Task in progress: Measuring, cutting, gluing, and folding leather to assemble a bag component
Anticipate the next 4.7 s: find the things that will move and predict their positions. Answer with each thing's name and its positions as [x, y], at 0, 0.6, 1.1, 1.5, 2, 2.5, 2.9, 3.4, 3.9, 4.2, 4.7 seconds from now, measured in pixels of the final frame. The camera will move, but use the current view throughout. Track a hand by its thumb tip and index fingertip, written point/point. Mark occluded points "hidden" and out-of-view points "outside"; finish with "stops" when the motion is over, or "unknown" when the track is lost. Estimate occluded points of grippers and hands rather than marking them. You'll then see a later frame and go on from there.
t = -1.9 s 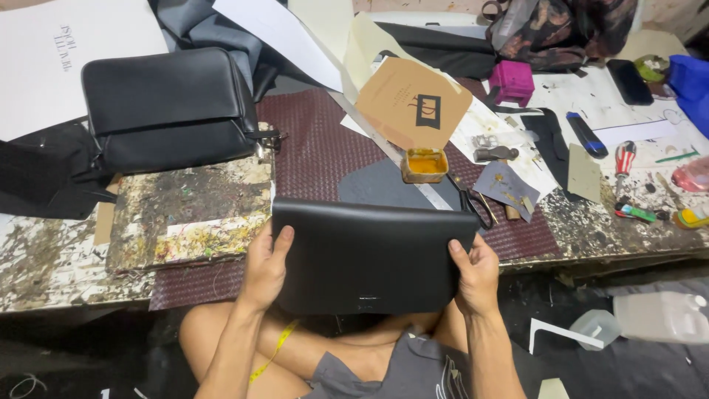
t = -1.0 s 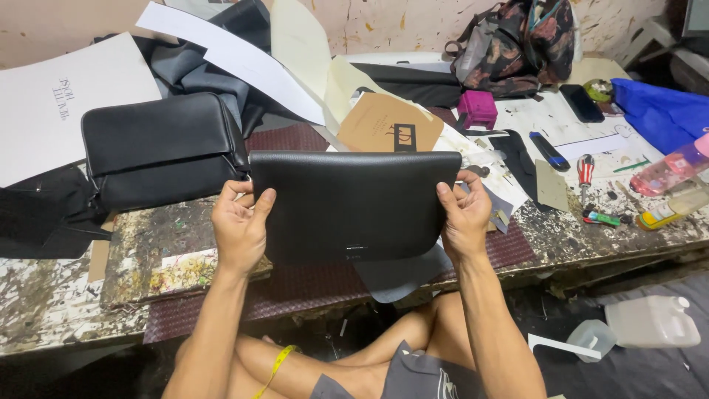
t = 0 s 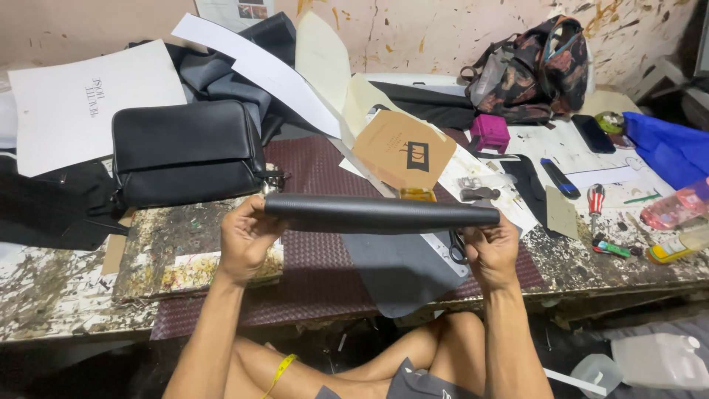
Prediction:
black leather panel with embossed logo: [379, 214] [361, 271] [360, 292] [363, 300] [345, 289] [347, 292] [353, 286] [348, 293] [352, 299] [354, 304] [347, 302]
left hand: [292, 221]/[282, 216] [299, 270]/[303, 267] [286, 302]/[302, 298] [281, 296]/[302, 293] [343, 286]/[332, 260] [343, 261]/[335, 243] [338, 268]/[332, 242] [351, 265]/[350, 243] [345, 268]/[343, 245] [337, 279]/[324, 255] [346, 353]/[333, 311]
right hand: [466, 228]/[476, 211] [449, 272]/[436, 265] [444, 305]/[438, 307] [442, 299]/[434, 297] [374, 269]/[382, 242] [343, 265]/[348, 242] [361, 273]/[373, 245] [361, 261]/[369, 240] [347, 264]/[358, 246] [377, 276]/[386, 254] [427, 339]/[420, 351]

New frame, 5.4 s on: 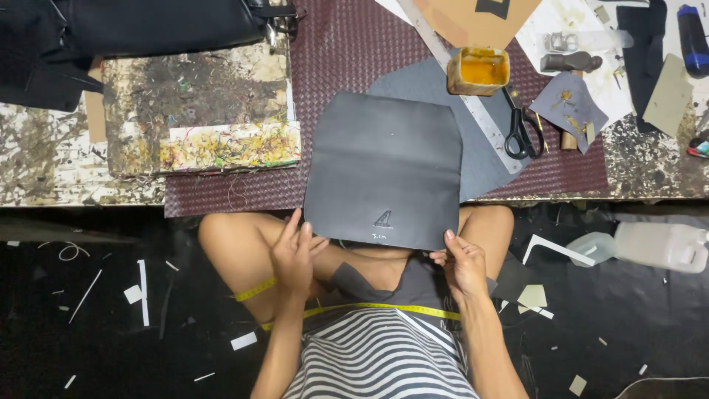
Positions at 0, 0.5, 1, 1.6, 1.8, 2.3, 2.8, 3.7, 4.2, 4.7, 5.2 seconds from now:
black leather panel with embossed logo: [384, 172] [377, 172] [378, 171] [380, 167] [377, 163] [379, 167] [393, 167] [418, 160] [385, 165] [389, 157] [388, 152]
left hand: [307, 229]/[292, 210] [316, 223]/[298, 208] [307, 227]/[309, 227] [307, 218]/[278, 206] [308, 219]/[283, 205] [309, 219]/[297, 208] [382, 252]/[366, 203] [336, 211]/[337, 180] [311, 191]/[315, 183] [341, 199]/[320, 165] [365, 149]/[347, 120]
right hand: [450, 234]/[444, 241] [441, 237]/[448, 229] [432, 243]/[430, 240] [441, 234]/[436, 232] [435, 237]/[448, 223] [442, 238]/[444, 231] [462, 228]/[460, 218] [496, 231]/[501, 220] [452, 235]/[429, 208] [404, 178]/[415, 145] [380, 140]/[387, 113]

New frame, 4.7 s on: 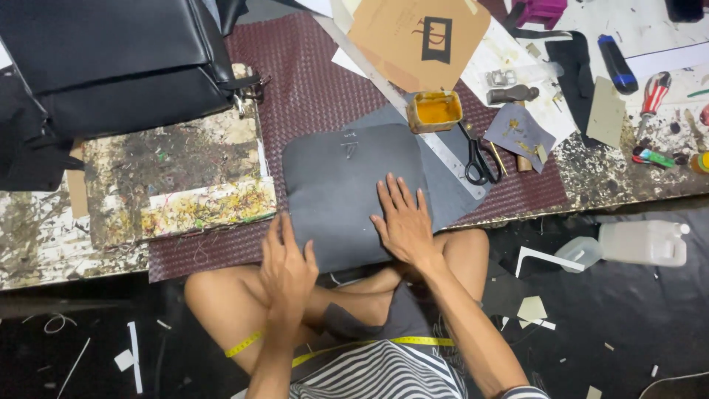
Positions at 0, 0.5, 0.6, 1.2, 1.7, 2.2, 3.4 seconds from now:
left hand: [314, 242]/[290, 212] [333, 191]/[314, 165] [326, 181]/[315, 159] [339, 163]/[323, 137] [336, 161]/[319, 137] [323, 156]/[319, 131] [155, 108]/[127, 89]
right hand: [372, 215]/[379, 183] [346, 181]/[351, 155] [347, 164]/[349, 144] [373, 162]/[394, 131] [385, 166]/[398, 140] [406, 156]/[405, 156] [422, 157]/[418, 161]

